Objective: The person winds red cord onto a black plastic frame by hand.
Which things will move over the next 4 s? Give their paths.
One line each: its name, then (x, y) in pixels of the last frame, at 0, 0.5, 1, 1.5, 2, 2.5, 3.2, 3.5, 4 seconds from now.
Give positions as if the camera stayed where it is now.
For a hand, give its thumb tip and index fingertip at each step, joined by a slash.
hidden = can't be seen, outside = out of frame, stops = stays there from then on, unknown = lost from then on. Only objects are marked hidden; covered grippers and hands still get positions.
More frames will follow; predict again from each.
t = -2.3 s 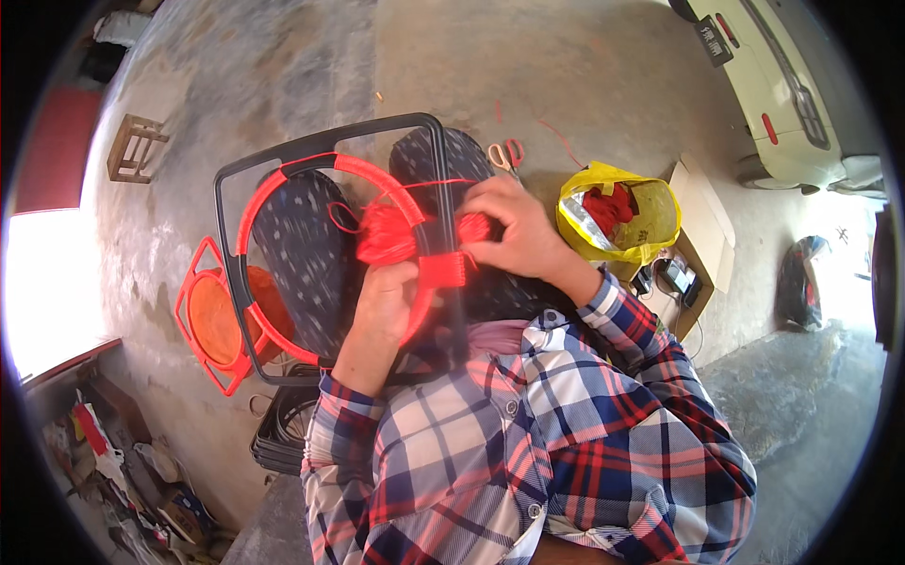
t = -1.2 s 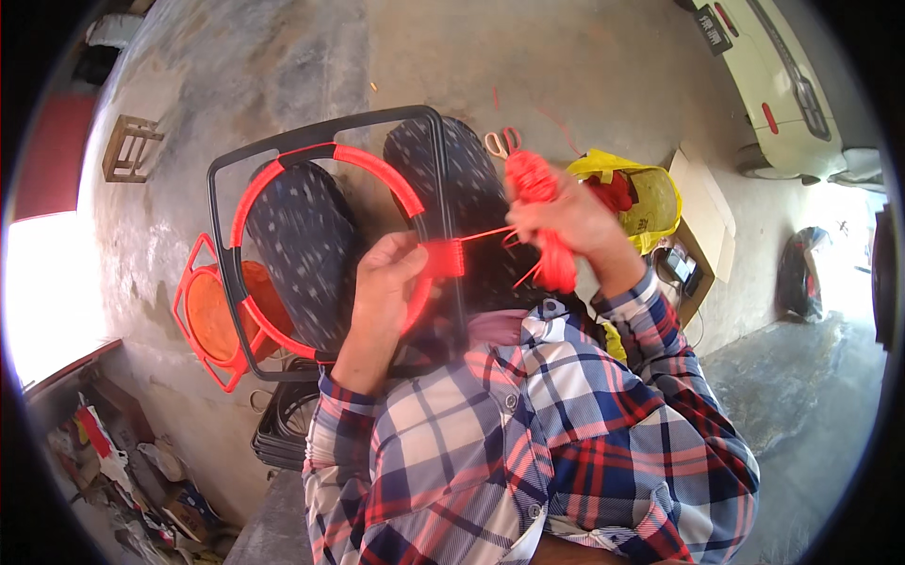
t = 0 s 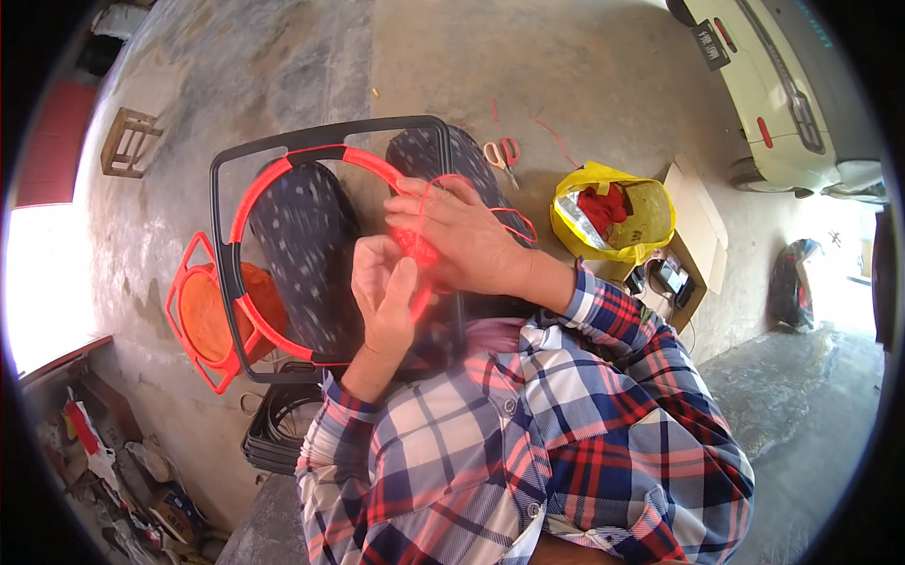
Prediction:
bundle of red cord: (420, 243) (602, 207) (520, 252) (533, 248) (607, 199) (453, 221) (381, 208) (386, 214) (674, 220)
left hand: (392, 252)/(396, 245) (385, 233)/(403, 218) (409, 245)/(435, 232) (408, 249)/(428, 237) (402, 246)/(427, 234) (401, 256)/(404, 217) (382, 233)/(406, 223) (401, 239)/(417, 220) (407, 240)/(429, 231)
right hand: (425, 260)/(401, 209) (591, 186)/(586, 191) (485, 247)/(481, 237) (509, 235)/(515, 236) (623, 168)/(618, 162) (455, 257)/(434, 225) (494, 241)/(486, 248) (464, 243)/(457, 212) (712, 198)/(693, 183)

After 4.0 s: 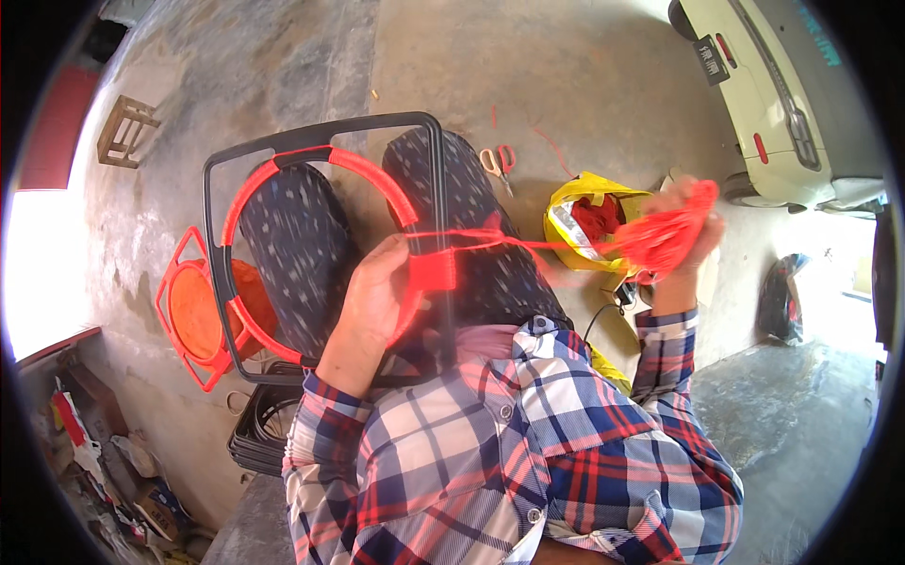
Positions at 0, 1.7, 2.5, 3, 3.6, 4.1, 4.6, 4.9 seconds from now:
bundle of red cord: (669, 233) (523, 246) (693, 207) (505, 270) (466, 233) (630, 197) (501, 251) (524, 257)
left hand: (402, 243)/(424, 235) (416, 261)/(424, 244) (372, 225)/(410, 223) (400, 234)/(425, 225) (370, 248)/(386, 239) (382, 231)/(400, 218) (403, 252)/(428, 226) (401, 248)/(425, 241)
right hand: (708, 213)/(689, 197) (503, 244)/(500, 223) (711, 195)/(699, 184) (480, 245)/(483, 159) (489, 235)/(493, 212) (639, 180)/(626, 181) (481, 254)/(476, 239) (506, 246)/(509, 242)

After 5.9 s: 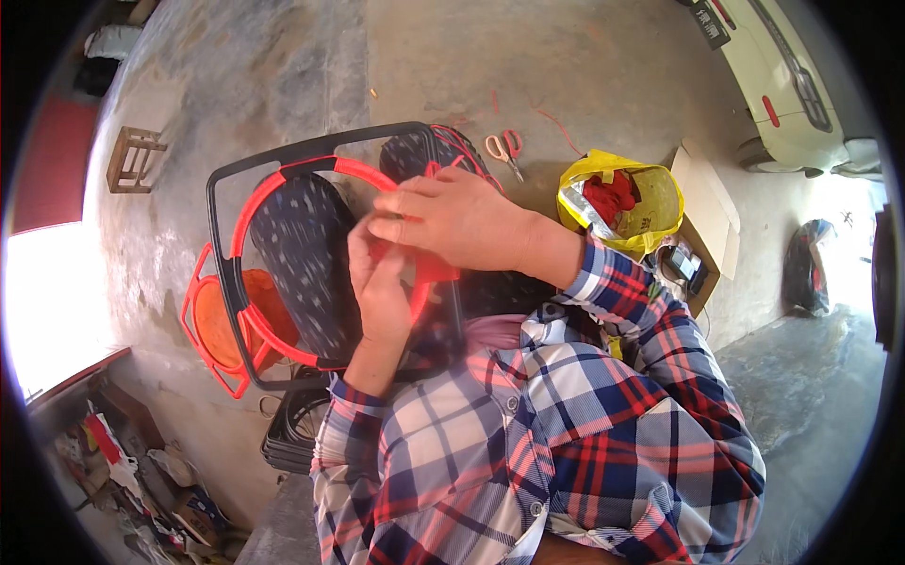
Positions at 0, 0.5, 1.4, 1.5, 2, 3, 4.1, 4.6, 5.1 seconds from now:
bundle of red cord: (421, 233) (386, 221) (625, 165) (576, 188) (496, 235) (624, 194) (525, 237) (686, 203) (516, 230)
left hand: (381, 241)/(386, 210) (415, 263)/(426, 236) (412, 237)/(424, 218) (413, 240)/(426, 222) (421, 251)/(425, 246) (369, 225)/(425, 223) (383, 242)/(386, 226) (361, 225)/(395, 203) (381, 254)/(418, 222)
right hand: (421, 226)/(401, 210) (462, 247)/(459, 219) (686, 139)/(650, 126) (586, 167)/(564, 157) (477, 246)/(480, 224) (637, 206)/(621, 184) (550, 219)/(554, 200) (696, 193)/(689, 187) (505, 230)/(494, 210)

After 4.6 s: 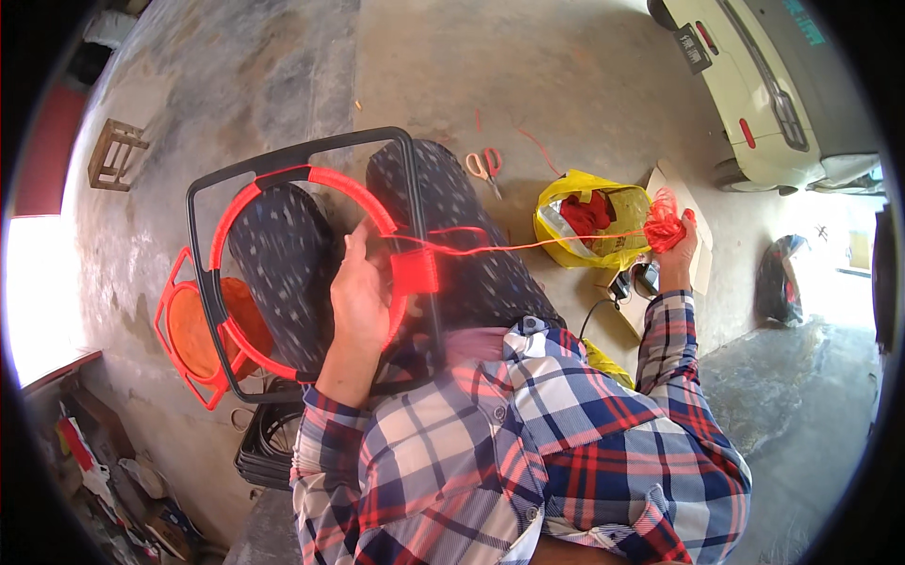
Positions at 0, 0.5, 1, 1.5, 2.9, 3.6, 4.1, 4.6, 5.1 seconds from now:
bundle of red cord: (665, 223) (502, 245) (581, 239) (438, 203) (568, 211) (491, 250) (551, 285) (467, 229) (408, 252)
left hand: (350, 233)/(384, 213) (369, 263)/(407, 233) (381, 262)/(407, 236) (360, 248)/(376, 219) (400, 260)/(415, 233) (400, 258)/(408, 240) (420, 254)/(408, 235) (364, 235)/(401, 228) (377, 263)/(385, 242)
right hand: (675, 214)/(668, 208) (491, 245)/(481, 225) (570, 233)/(569, 228) (457, 221)/(452, 189) (623, 198)/(599, 171) (476, 256)/(474, 236) (542, 285)/(537, 256) (477, 246)/(464, 214) (424, 246)/(411, 206)

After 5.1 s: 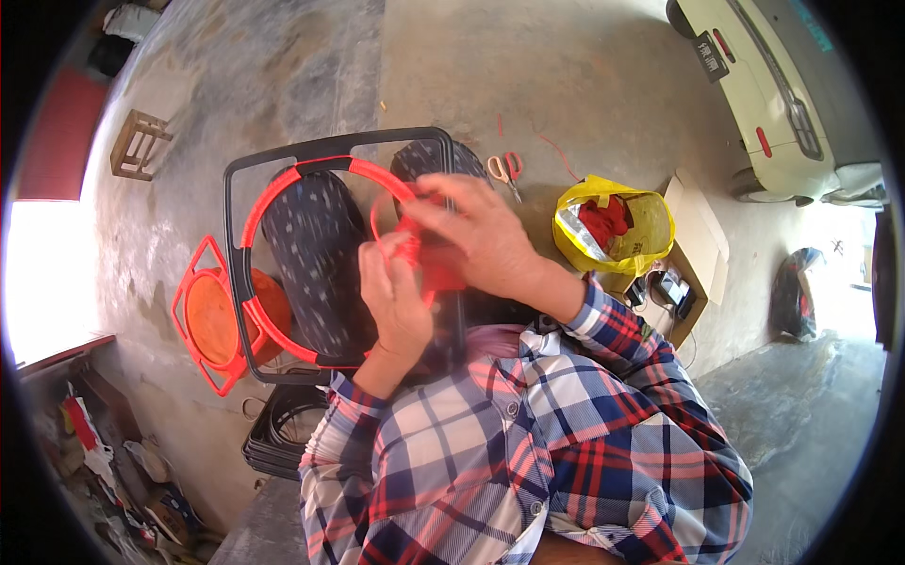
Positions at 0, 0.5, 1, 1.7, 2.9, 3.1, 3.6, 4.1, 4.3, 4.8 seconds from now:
bundle of red cord: (426, 247) (668, 196) (559, 205) (570, 223) (683, 201) (657, 217) (513, 243) (692, 201) (510, 289) (419, 243)
left hand: (395, 257)/(404, 237) (392, 238)/(401, 220) (390, 245)/(417, 228) (401, 253)/(422, 229) (407, 253)/(427, 232) (415, 252)/(433, 224) (425, 250)/(432, 240) (387, 227)/(419, 221) (411, 231)/(431, 225) (405, 249)/(396, 230)
right hand: (442, 243)/(430, 204) (679, 168)/(666, 155) (545, 196)/(541, 188) (561, 215)/(565, 195) (711, 199)/(702, 183) (659, 199)/(649, 179) (490, 232)/(491, 218) (704, 186)/(684, 172) (522, 283)/(508, 249) (444, 239)/(437, 191)

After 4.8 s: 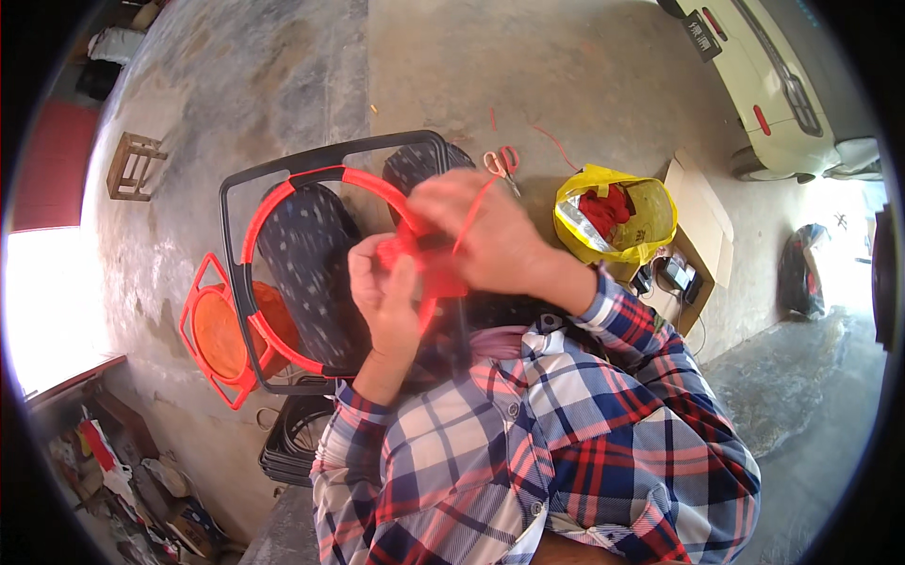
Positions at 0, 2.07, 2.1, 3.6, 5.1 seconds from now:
bundle of red cord: (414, 250) (543, 245) (548, 238) (383, 229) (434, 260)
left hand: (401, 257)/(390, 238) (405, 263)/(430, 234) (402, 261)/(427, 232) (403, 251)/(415, 243) (361, 236)/(374, 239)
right hand: (440, 244)/(428, 196) (528, 231)/(529, 228) (528, 223)/(528, 218) (457, 246)/(456, 227) (440, 279)/(425, 261)

